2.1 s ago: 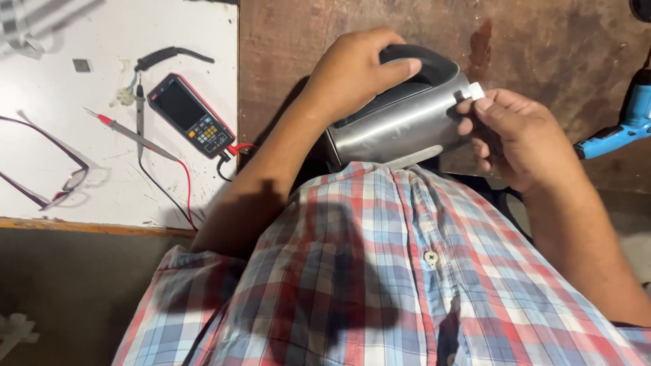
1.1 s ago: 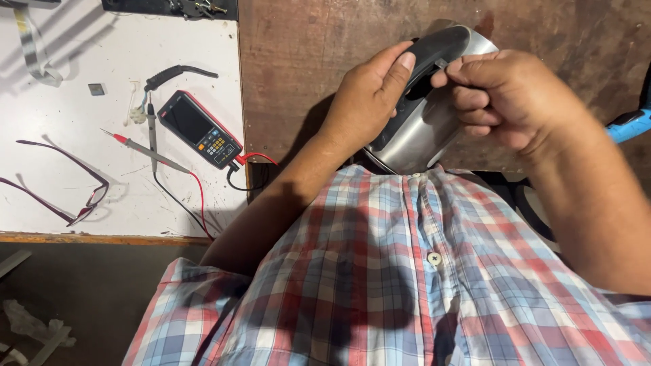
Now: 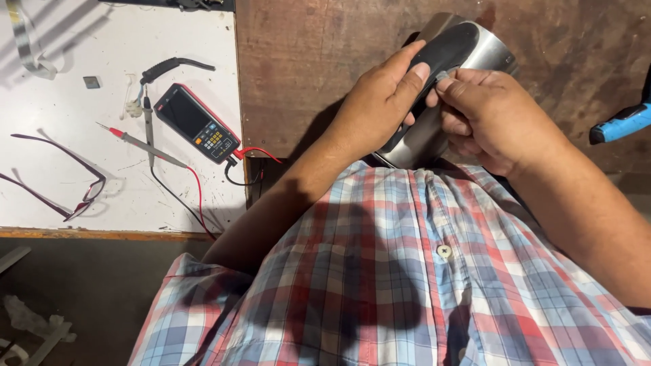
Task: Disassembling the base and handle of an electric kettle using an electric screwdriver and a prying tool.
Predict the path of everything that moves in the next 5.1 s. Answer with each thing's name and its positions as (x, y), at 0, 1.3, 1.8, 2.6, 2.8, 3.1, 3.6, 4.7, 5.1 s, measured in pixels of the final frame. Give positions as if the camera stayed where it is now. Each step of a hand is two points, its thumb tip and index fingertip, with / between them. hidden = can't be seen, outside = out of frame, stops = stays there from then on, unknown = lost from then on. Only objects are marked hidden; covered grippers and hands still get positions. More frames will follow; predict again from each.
stainless steel electric kettle: (437, 91) (432, 85) (431, 88) (432, 91) (435, 90) (445, 90) (448, 90) (444, 79) (448, 78)
flat metal prying tool: (446, 81) (407, 140) (388, 132) (393, 127) (396, 131) (403, 128) (402, 124) (440, 65) (440, 78)
left hand: (421, 67)/(422, 39) (405, 66)/(407, 47) (401, 62)/(412, 52) (406, 74)/(398, 43) (405, 71)/(411, 51) (413, 68)/(415, 46) (415, 69)/(402, 41) (411, 53)/(411, 39) (428, 56)/(424, 39)
right hand: (441, 79)/(431, 103) (408, 151)/(428, 162) (392, 139)/(407, 153) (395, 142)/(408, 134) (395, 139)/(410, 164) (403, 135)/(417, 156) (398, 140)/(413, 154) (442, 69)/(431, 90) (437, 78)/(435, 111)

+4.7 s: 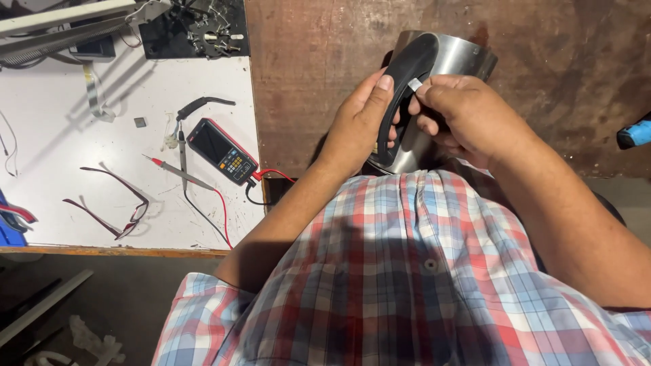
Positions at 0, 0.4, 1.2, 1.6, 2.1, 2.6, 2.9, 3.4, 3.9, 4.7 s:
stainless steel electric kettle: (425, 100) (427, 98) (436, 75) (438, 77) (452, 72) (457, 64) (455, 64) stops
flat metal prying tool: (418, 87) (420, 99) (475, 55) (449, 37) (464, 44) (481, 29) (467, 38) (465, 43) (467, 38) (463, 40)
left hand: (386, 80)/(395, 68) (400, 81)/(405, 66) (417, 60)/(410, 37) (421, 53)/(398, 30) (442, 53)/(413, 29) (449, 55)/(420, 30) (447, 51)/(421, 28) (451, 50)/(423, 28) (450, 49)/(423, 25) (448, 54)/(418, 31)
right hand: (421, 91)/(412, 110) (418, 99)/(418, 128) (475, 61)/(477, 74) (455, 40)/(446, 64) (460, 53)/(460, 64) (484, 41)/(500, 54) (470, 45)/(476, 40) (471, 46)/(471, 40) (470, 42)/(482, 42) (466, 44)/(482, 46)

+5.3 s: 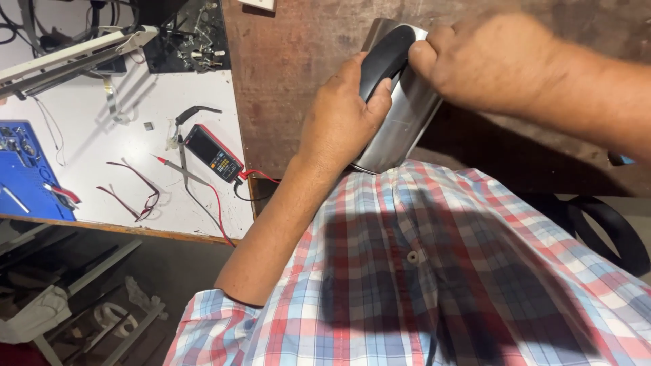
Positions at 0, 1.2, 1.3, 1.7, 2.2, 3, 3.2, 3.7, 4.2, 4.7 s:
stainless steel electric kettle: (399, 98) (415, 101) (416, 101) (405, 94) (402, 96) (400, 94) (401, 94) (401, 94) (381, 92) (377, 87)
flat metal prying tool: hidden (443, 80) (444, 79) (415, 82) (429, 90) (394, 97) (393, 98) (402, 104) (428, 108) (427, 108)
left hand: (386, 83)/(364, 56) (392, 90)/(385, 54) (393, 91)/(385, 55) (372, 79)/(378, 53) (367, 79)/(374, 53) (370, 78)/(376, 52) (371, 79)/(375, 53) (372, 81)/(377, 53) (338, 80)/(337, 89) (285, 55)/(322, 83)
right hand: (447, 57)/(443, 53) (437, 66)/(438, 75) (438, 64)/(440, 77) (414, 86)/(406, 102) (412, 77)/(399, 90) (390, 99)/(387, 125) (390, 99)/(387, 126) (395, 101)/(390, 124) (422, 112)/(413, 123) (423, 113)/(418, 120)

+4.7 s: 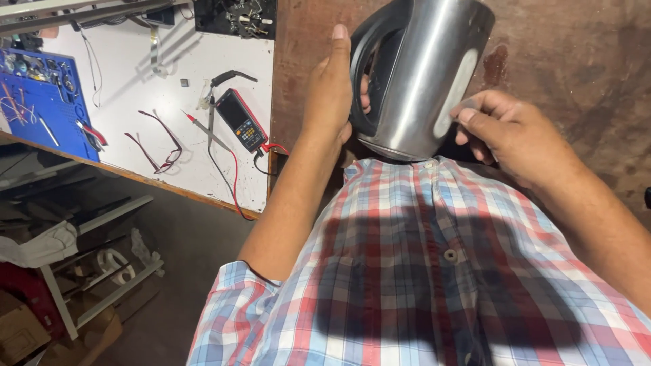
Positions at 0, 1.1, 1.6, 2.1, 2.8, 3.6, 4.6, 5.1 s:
stainless steel electric kettle: (421, 77) (435, 76) (415, 74) (401, 71) (396, 88) (390, 93) (387, 99) (395, 101)
flat metal prying tool: (467, 109) (543, 14) (482, 51) (408, 63) (482, 46) (454, 54) hidden hidden
left hand: (336, 27)/(365, 64) (418, 151)/(405, 98) (380, 76)/(368, 43) (362, 68)/(360, 36) (422, 20)/(397, 43) (421, 10)/(399, 44) (411, 10)/(404, 44) (417, 17)/(397, 48)
right hand: (461, 114)/(454, 120) (495, 31)/(508, 3) (482, 55)/(469, 45) (403, 73)/(402, 88) (481, 54)/(494, 67) (459, 58)/(471, 64) (463, 56)/(469, 51) (466, 52)/(483, 46)

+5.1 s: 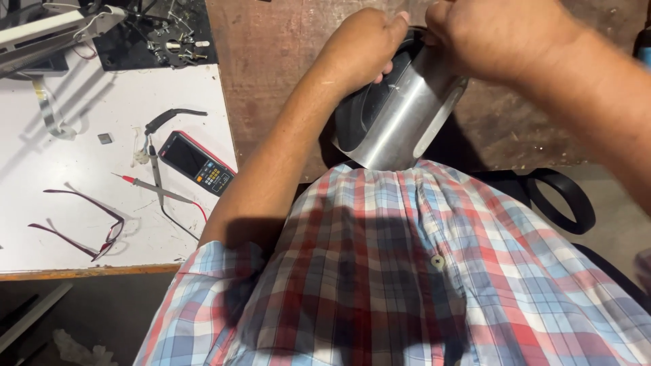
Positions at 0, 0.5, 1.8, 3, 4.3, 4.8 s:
stainless steel electric kettle: (397, 104) (391, 110) (402, 97) (406, 96) (414, 92) (421, 86)
flat metal prying tool: hidden hidden (428, 58) (428, 54) (440, 78) (454, 90)
left hand: (404, 15)/(388, 50) (411, 20)/(397, 60) (401, 51)/(383, 32) (400, 54)/(385, 35) (420, 92)/(408, 44) (425, 100)/(406, 59)
right hand: (439, 41)/(453, 33) (438, 58)/(447, 51) (435, 53)/(438, 64) (437, 55)/(442, 59) (439, 81)/(454, 81) (451, 91)/(446, 94)

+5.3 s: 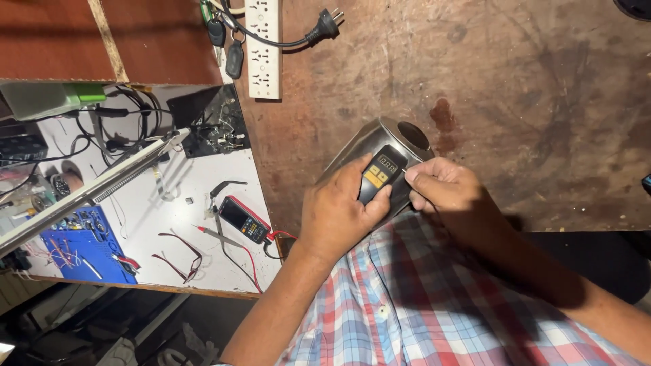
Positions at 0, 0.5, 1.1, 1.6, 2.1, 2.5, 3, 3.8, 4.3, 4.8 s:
stainless steel electric kettle: (384, 171) (388, 170) (387, 167) (386, 165) (382, 163) (380, 162) (381, 164) (370, 168) (364, 170) (350, 176)
flat metal prying tool: (409, 173) (425, 196) (411, 192) (405, 188) (404, 177) (399, 187) (398, 194) (393, 197) (402, 148) (388, 127)
left hand: (390, 189)/(370, 158) (388, 191)/(370, 160) (382, 184)/(367, 150) (378, 182)/(364, 145) (378, 181)/(363, 145) (378, 181)/(362, 145) (379, 181)/(362, 146) (358, 173)/(347, 142) (356, 154)/(350, 128) (348, 134)/(356, 136)
right hand: (413, 176)/(406, 177) (413, 176)/(401, 188) (404, 177)/(395, 190) (397, 177)/(389, 193) (395, 169)/(390, 178) (392, 171)/(382, 183) (388, 175)/(377, 188) (401, 202)/(401, 227) (401, 154)/(402, 150) (393, 135)/(403, 130)

